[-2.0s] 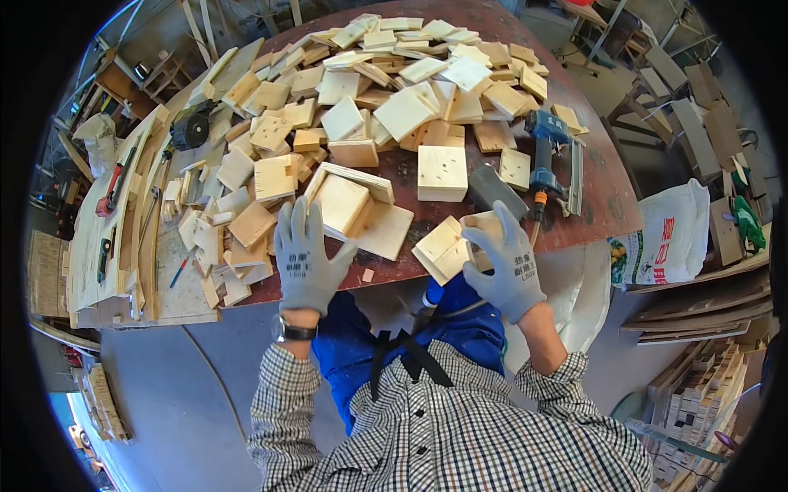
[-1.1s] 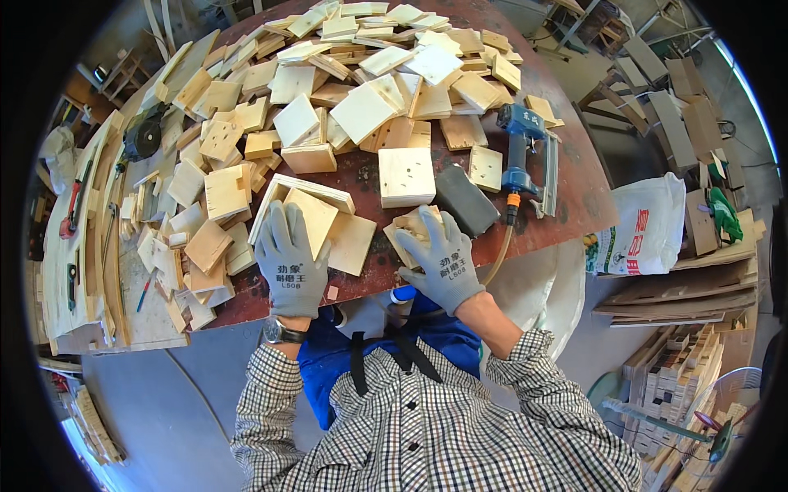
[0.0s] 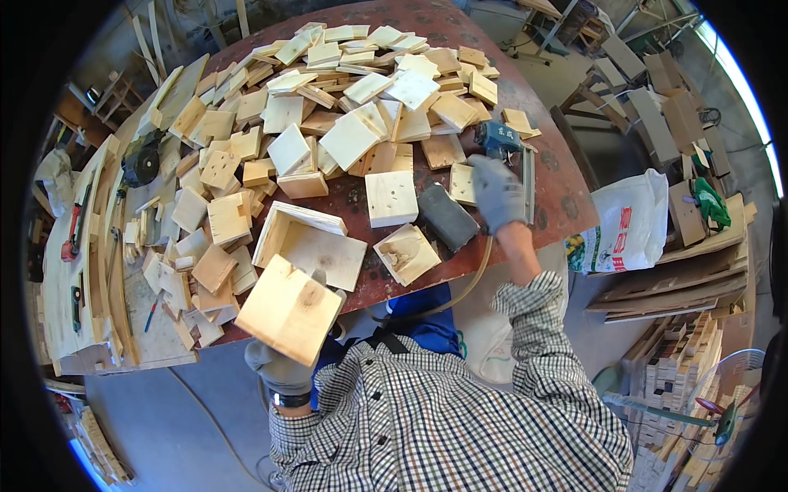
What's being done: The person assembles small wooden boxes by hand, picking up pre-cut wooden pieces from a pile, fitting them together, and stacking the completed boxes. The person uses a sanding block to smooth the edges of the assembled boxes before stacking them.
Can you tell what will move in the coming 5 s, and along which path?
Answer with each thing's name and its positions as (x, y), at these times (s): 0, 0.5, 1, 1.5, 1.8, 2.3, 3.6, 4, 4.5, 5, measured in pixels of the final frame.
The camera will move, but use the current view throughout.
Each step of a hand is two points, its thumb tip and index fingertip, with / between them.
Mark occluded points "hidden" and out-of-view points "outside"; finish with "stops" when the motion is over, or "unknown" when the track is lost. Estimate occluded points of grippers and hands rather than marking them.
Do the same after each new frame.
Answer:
stack of square plywood pieces: (289, 310) (273, 315) (288, 318) (271, 292) (263, 289) (292, 299) (267, 278) (269, 274) (285, 269) (278, 285)
dark gray sanding block: (447, 218) (444, 212) (319, 316) (330, 238) (291, 314) (310, 216) (288, 329) (285, 271) (297, 228) (305, 227)
left hand: (254, 349)/(281, 274) (223, 320)/(289, 268) (256, 328)/(273, 282) (224, 293)/(268, 262) (221, 287)/(259, 256) (240, 291)/(287, 261) (229, 281)/(266, 256) (244, 283)/(287, 243) (244, 276)/(285, 245) (231, 294)/(274, 257)
right hand: (473, 174)/(480, 162) (443, 231)/(458, 191) (346, 368)/(332, 291) (333, 262)/(341, 214) (309, 359)/(289, 297) (317, 245)/(317, 193) (331, 360)/(299, 300) (305, 310)/(295, 255) (312, 260)/(312, 205) (345, 265)/(326, 192)

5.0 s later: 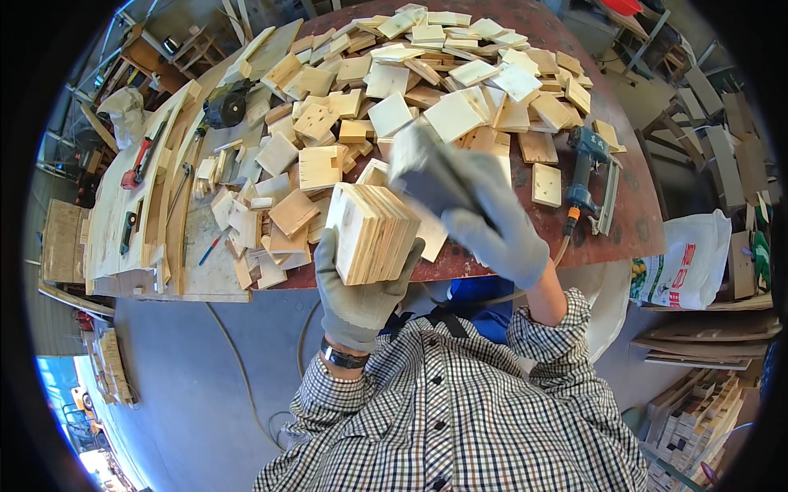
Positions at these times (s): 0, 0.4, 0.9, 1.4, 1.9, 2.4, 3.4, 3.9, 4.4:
stack of square plywood pieces: (372, 232) (382, 266) (365, 275) (379, 270) (380, 252) (372, 259) (378, 260) (373, 249) (355, 243)
dark gray sanding block: (433, 172) (419, 160) (418, 175) (395, 237) (414, 198) (404, 254) (403, 223) (438, 181) (435, 192)
left hand: (317, 233)/(373, 206) (328, 254)/(380, 225) (312, 269)/(356, 237) (400, 285)/(350, 234) (389, 279)/(350, 232) (403, 284)/(353, 230) (404, 278)/(353, 228) (398, 278)/(341, 222) (382, 268)/(315, 224)
right hand: (453, 223)/(446, 152) (427, 188)/(431, 137) (428, 210)/(429, 148) (399, 287)/(410, 218) (415, 226)/(429, 181) (423, 303)/(407, 233) (410, 262)/(409, 202) (440, 197)/(450, 160) (437, 229)/(447, 177)

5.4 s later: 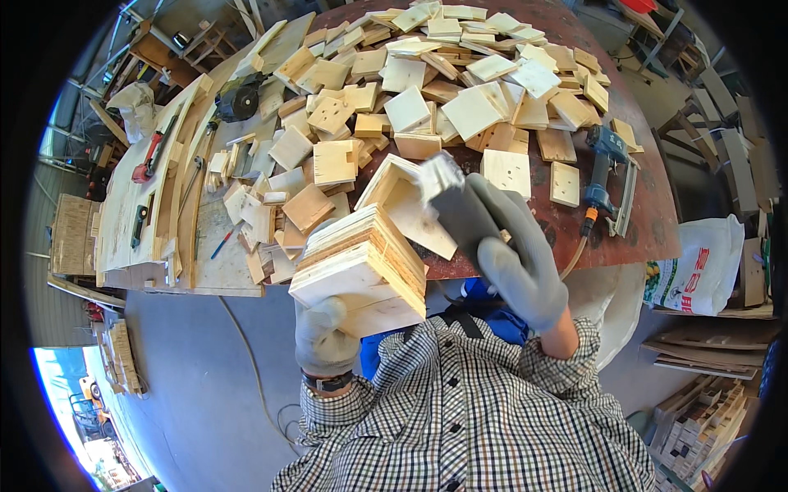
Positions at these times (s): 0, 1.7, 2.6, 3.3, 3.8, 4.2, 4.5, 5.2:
stack of square plywood pieces: (361, 271) (335, 263) (351, 283) (384, 272) (379, 267) (397, 286) (382, 280) (377, 281)
dark gray sanding block: (462, 214) (444, 244) (428, 180) (415, 251) (448, 274) (468, 208) (508, 236) (408, 220)
left hand: (327, 307)/(328, 252) (321, 241)/(370, 212) (360, 263)/(385, 234) (331, 251)/(375, 227) (398, 307)/(336, 220) (393, 333)/(343, 230) (351, 315)/(339, 225) (323, 272)/(336, 233)
right hand: (477, 254)/(471, 184) (457, 302)/(449, 225) (440, 246)/(434, 175) (436, 278)/(427, 221) (482, 315)/(456, 232) (479, 248)/(472, 181) (512, 296)/(506, 221) (428, 291)/(434, 212)

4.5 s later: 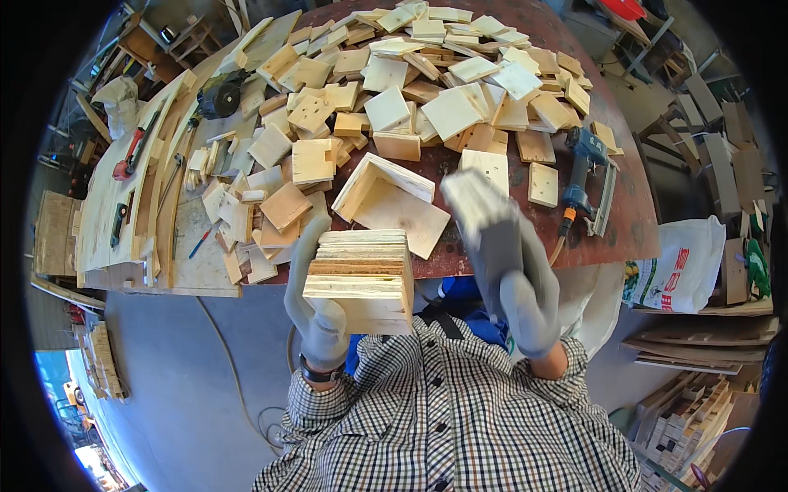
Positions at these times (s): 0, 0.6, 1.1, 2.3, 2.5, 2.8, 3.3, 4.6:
stack of square plywood pieces: (361, 279) (355, 281) (349, 259) (363, 280) (358, 278) (347, 249) (328, 237) (377, 231)
dark gray sanding block: (488, 236) (388, 219) (365, 226) (433, 205) (402, 232) (446, 215) (430, 230) (408, 175)
left hand: (329, 314)/(318, 224) (301, 271)/(314, 232) (297, 246)/(335, 220) (365, 315)/(349, 253) (340, 304)/(349, 257) (300, 258)/(341, 226) (287, 250)/(333, 219) (338, 244)/(393, 235)
right hand: (492, 295)/(485, 222) (407, 290)/(413, 211) (391, 273)/(381, 207) (442, 229)/(443, 186) (421, 271)/(423, 202) (448, 259)/(444, 206) (432, 279)/(435, 215) (417, 214)/(415, 150)

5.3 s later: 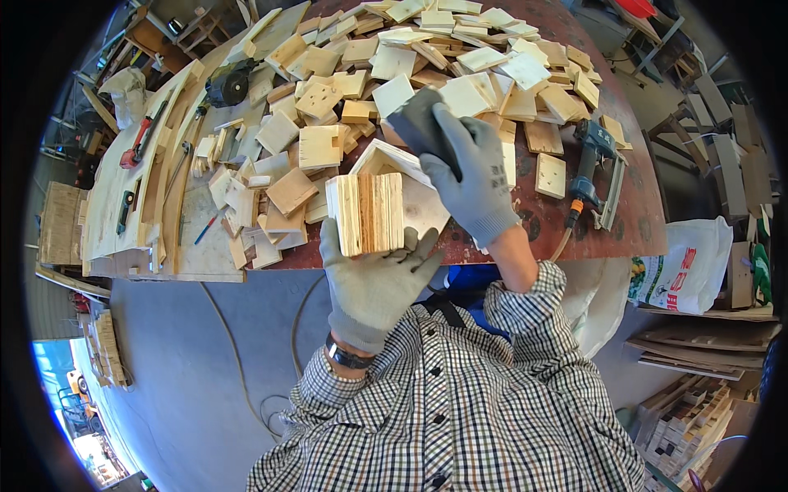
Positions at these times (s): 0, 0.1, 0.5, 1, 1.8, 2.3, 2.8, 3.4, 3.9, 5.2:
stack of square plywood pieces: (366, 214) (362, 214) (364, 217) (354, 219) (359, 206) (393, 220) (400, 226) (396, 239) (389, 252) (382, 239)
dark gray sanding block: (425, 132) (425, 143) (405, 176) (452, 174) (461, 149) (479, 197) (450, 226) (457, 252) (428, 238) (433, 188)
left hand: (326, 222)/(405, 217) (321, 225)/(404, 219) (329, 219)/(394, 208) (332, 230)/(403, 222) (315, 220)/(402, 215) (400, 249)/(347, 180) (437, 272)/(390, 175) (412, 267)/(378, 187) (408, 279)/(385, 211) (406, 264)/(346, 218)
right hand: (422, 169)/(438, 117) (418, 186)/(434, 127) (399, 229)/(408, 176) (454, 203)/(478, 151) (453, 187)/(474, 130) (471, 230)/(491, 189) (441, 261)/(455, 218) (475, 299)/(472, 234) (455, 285)/(443, 216) (432, 242)/(449, 175)

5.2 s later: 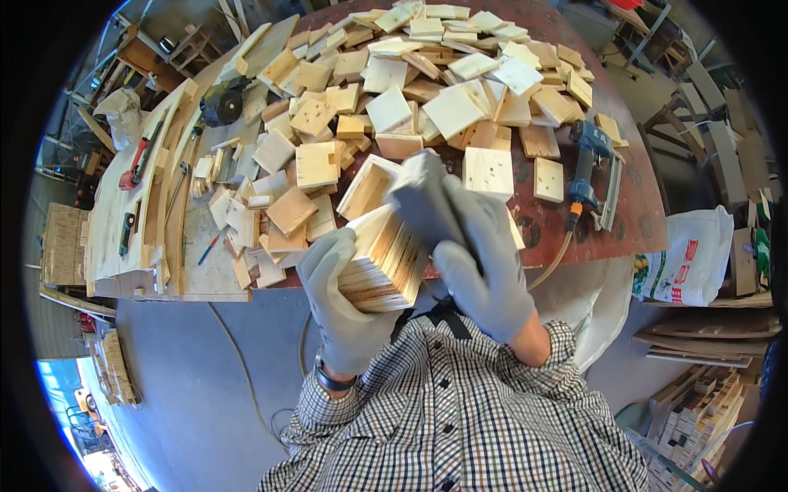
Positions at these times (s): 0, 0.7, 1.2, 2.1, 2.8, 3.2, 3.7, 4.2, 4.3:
stack of square plywood pieces: (382, 258) (376, 281) (369, 275) (355, 255) (326, 233) (350, 212) (358, 221) (356, 267) (378, 268)
dark gray sanding block: (430, 204) (409, 218) (468, 169) (412, 320) (449, 274) (379, 279) (397, 262) (400, 255) (432, 171)
left hand: (407, 280)/(345, 240) (419, 290)/(343, 243) (402, 301)/(320, 252) (292, 279)/(341, 234) (275, 260)/(332, 215) (299, 266)/(355, 216) (308, 255)/(373, 213) (304, 267)/(369, 232) (315, 275)/(368, 237)
right hand: (433, 259)/(446, 190) (427, 294)/(437, 201) (471, 222)/(483, 151) (430, 350)/(414, 312) (475, 326)/(469, 257) (400, 312)/(402, 271) (431, 265)/(443, 227) (425, 288)/(416, 232) (442, 233)/(448, 171)

